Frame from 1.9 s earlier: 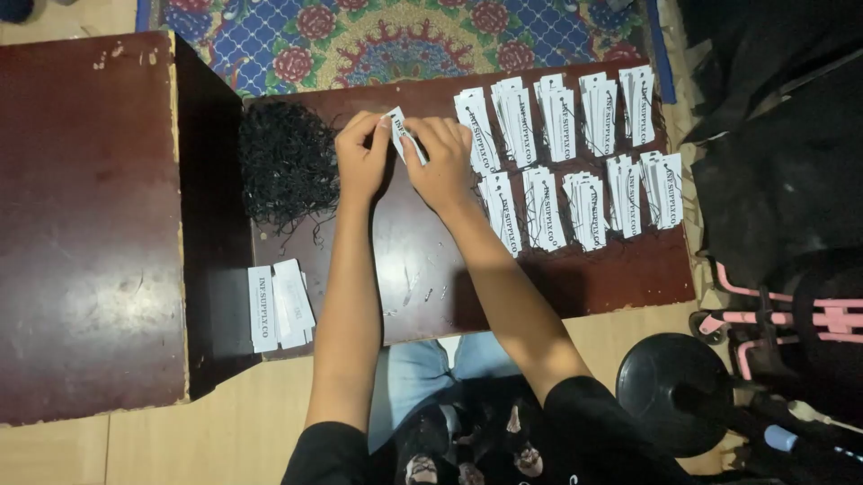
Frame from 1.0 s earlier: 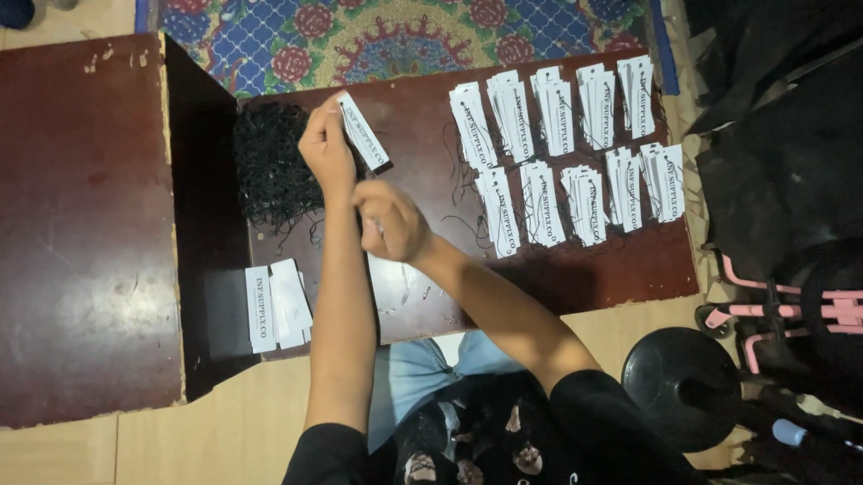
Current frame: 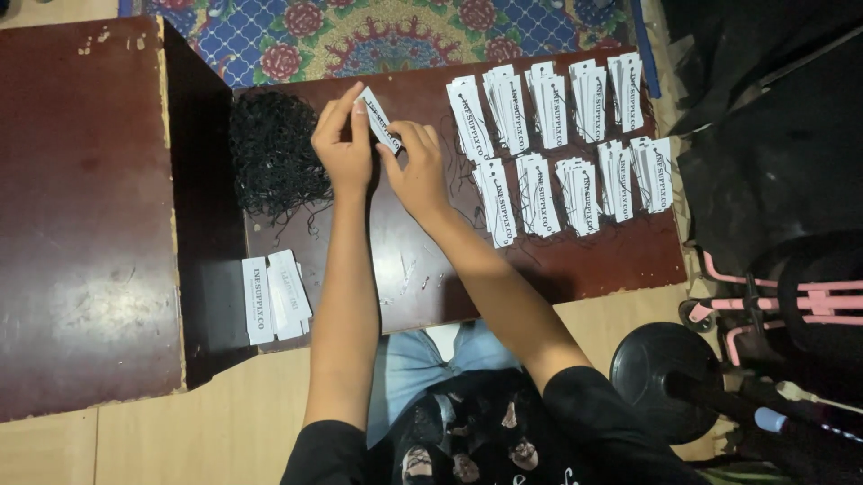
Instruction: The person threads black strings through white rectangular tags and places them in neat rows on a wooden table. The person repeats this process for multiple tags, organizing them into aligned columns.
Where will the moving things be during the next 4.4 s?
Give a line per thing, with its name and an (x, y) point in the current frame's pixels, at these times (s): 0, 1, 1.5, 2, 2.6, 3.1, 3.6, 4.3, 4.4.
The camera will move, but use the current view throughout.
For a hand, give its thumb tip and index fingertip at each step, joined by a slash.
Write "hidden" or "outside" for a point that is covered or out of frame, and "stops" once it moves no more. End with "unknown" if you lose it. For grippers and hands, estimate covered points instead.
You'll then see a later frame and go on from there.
white printed tag: (380, 120) (491, 64) (672, 22) (643, 89) (636, 93) (631, 98) stops
black string: hidden hidden hidden hidden hidden (361, 125) (384, 134) (392, 125) (388, 125)
left hand: (358, 103)/(362, 84) (347, 99)/(366, 87) (356, 101)/(377, 91) (360, 98)/(381, 93) (326, 97)/(360, 105) (298, 109)/(343, 123) (372, 114)/(379, 147) (383, 111)/(385, 125) (380, 111)/(378, 115)
right hand: (382, 145)/(386, 131) (482, 98)/(486, 92) (653, 58)/(667, 56) (630, 112)/(650, 109) (576, 73)/(587, 60) (374, 151)/(371, 139) (389, 139)/(385, 131) (401, 129)/(395, 116) (401, 132)/(392, 123)

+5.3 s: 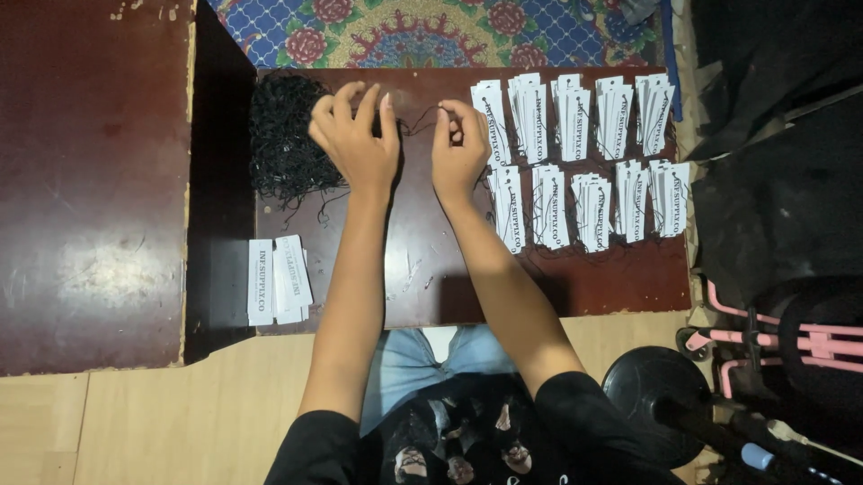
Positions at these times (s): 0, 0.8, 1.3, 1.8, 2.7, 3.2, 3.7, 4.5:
white printed tag: (293, 272) (293, 272) (293, 272) (293, 272) (316, 165) (409, 120) (415, 116) (428, 119)
black string: (421, 119) (408, 121) (400, 134) hidden hidden hidden hidden hidden
left hand: (384, 98)/(377, 86) (325, 95)/(335, 106) (329, 92)/(344, 100) (399, 108)/(405, 111) (398, 118)/(395, 107) (391, 104)/(398, 103) (395, 103)/(404, 98) (406, 103)/(412, 101)
right hand: (446, 112)/(441, 106) (447, 127)/(440, 122) (444, 124)/(434, 118) (289, 260)/(287, 235) (323, 180)/(334, 153) (422, 132)/(411, 107) (417, 117)/(410, 95) (422, 118)/(417, 98)

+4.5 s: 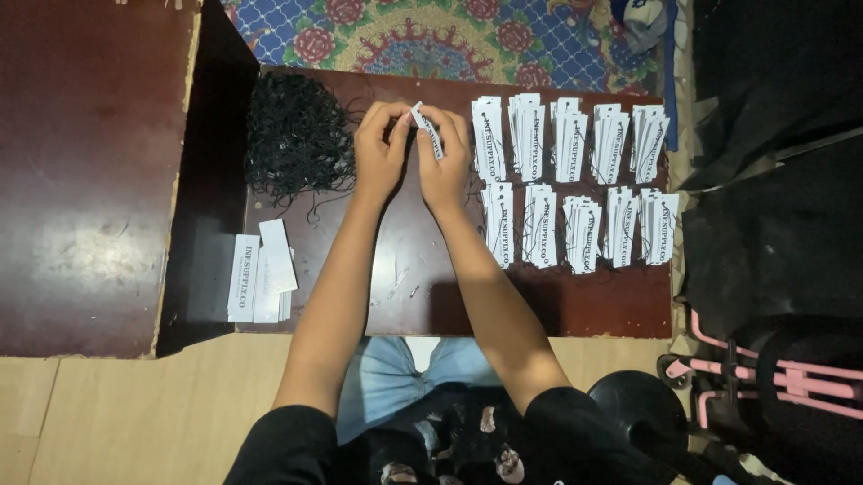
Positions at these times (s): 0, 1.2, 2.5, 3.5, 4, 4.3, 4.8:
white printed tag: (427, 131) (423, 131) (395, 114) (384, 115) (389, 114) (392, 112) (407, 104)
left hand: (407, 113)/(413, 111) (410, 117)/(414, 114) (371, 99)/(376, 100) (356, 94)/(366, 93) (360, 95)/(369, 91) (369, 96)/(376, 91) (353, 92)/(378, 90)
right hand: (422, 128)/(419, 109) (418, 131)/(415, 112) (388, 164)/(386, 173) (393, 141)/(395, 123) (396, 138)/(400, 119) (399, 138)/(402, 122) (411, 137)/(413, 123)

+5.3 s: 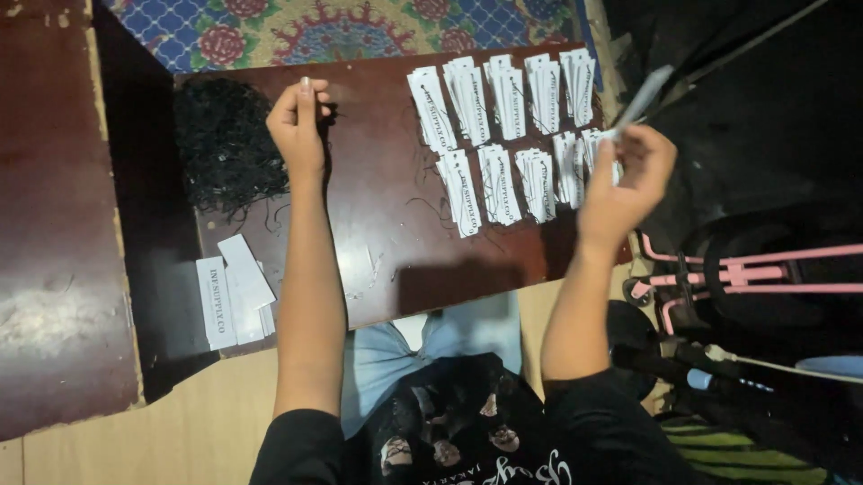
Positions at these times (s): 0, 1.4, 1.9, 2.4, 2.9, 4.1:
white printed tag: (642, 101) (602, 164) stops
black string: hidden hidden (318, 111) (339, 116) (330, 110) (337, 117)
left hand: (303, 84)/(326, 85) (242, 99)/(281, 93) (257, 92)/(293, 92) (315, 97)/(332, 136) (312, 93)/(324, 96) (302, 89)/(318, 103)
right hand: (610, 139)/(625, 130) (379, 173)/(378, 154) (332, 131)/(327, 121) (356, 109)/(350, 112) (344, 119)/(336, 120) (355, 127)/(346, 115)

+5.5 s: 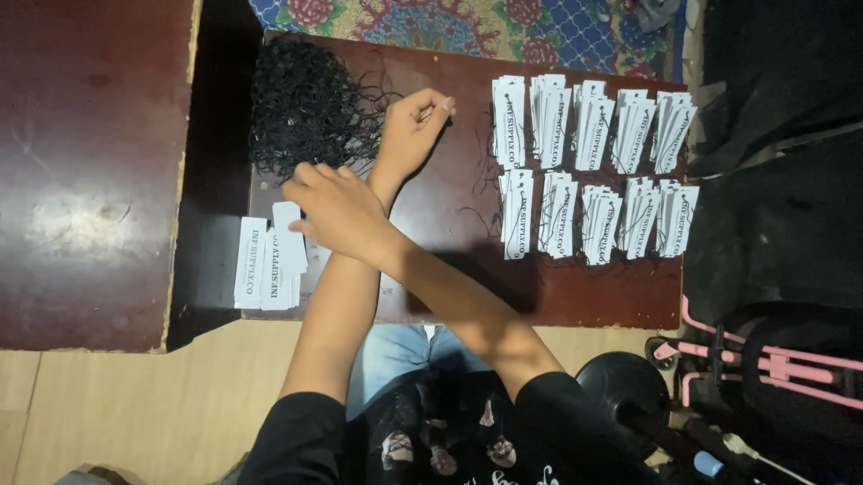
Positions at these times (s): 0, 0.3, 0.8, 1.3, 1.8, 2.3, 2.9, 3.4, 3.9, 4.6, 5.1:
white printed tag: (290, 238) (283, 228) (445, 131) (467, 111) (465, 109) (463, 112) (453, 111) (458, 108) (421, 92) (417, 90) (517, 113)
left hand: (449, 102)/(452, 118) (443, 95)/(448, 113) (449, 112)/(449, 114) (446, 93)/(455, 95) (444, 99)/(459, 92) (441, 94)/(448, 92) (447, 96)/(441, 101) (450, 95)/(453, 93) (389, 67)/(395, 75) (382, 66)/(390, 70) (375, 63)/(410, 77)
right hand: (295, 227)/(298, 203) (291, 219)/(286, 200) (447, 112)/(446, 117) (459, 104)/(462, 88) (466, 103)/(458, 86) (462, 101)/(453, 89) (447, 101)/(443, 99) (462, 101)/(459, 101) (454, 168)/(441, 169) (425, 118)/(426, 100) (504, 146)/(517, 137)

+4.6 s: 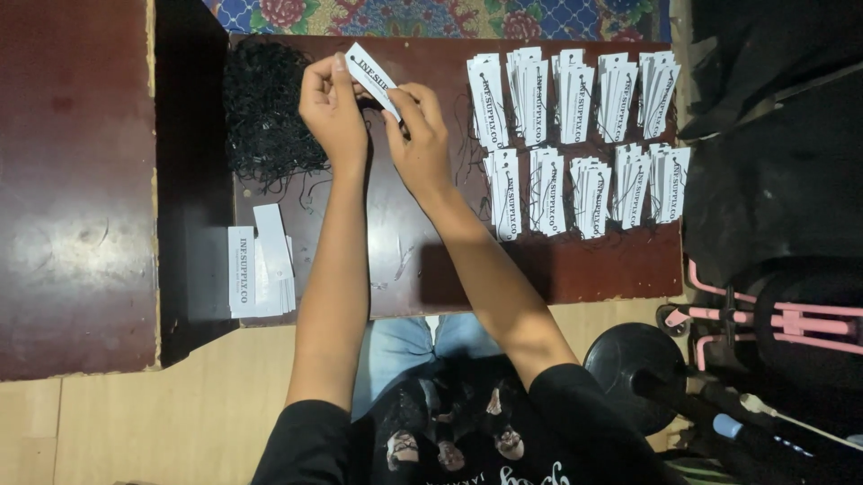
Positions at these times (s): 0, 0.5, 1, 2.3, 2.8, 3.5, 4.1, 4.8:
white printed tag: (376, 84) (474, 95) (629, 192) (628, 185) stops
black string: hidden hidden hidden hidden (357, 129) (389, 94) (369, 117) (406, 93)
left hand: (336, 63)/(347, 66) (329, 61)/(369, 70) (335, 56)/(369, 72) (272, 76)/(323, 73) (270, 76)/(323, 73) (372, 71)/(383, 78) (305, 66)/(306, 56) (401, 82)/(408, 93)
right hand: (390, 111)/(388, 93) (466, 131)/(477, 120) (615, 228)/(624, 221) (375, 120)/(368, 107) (361, 134)/(360, 134) (410, 106)/(394, 93) (408, 115)/(400, 126) (411, 122)/(407, 129)

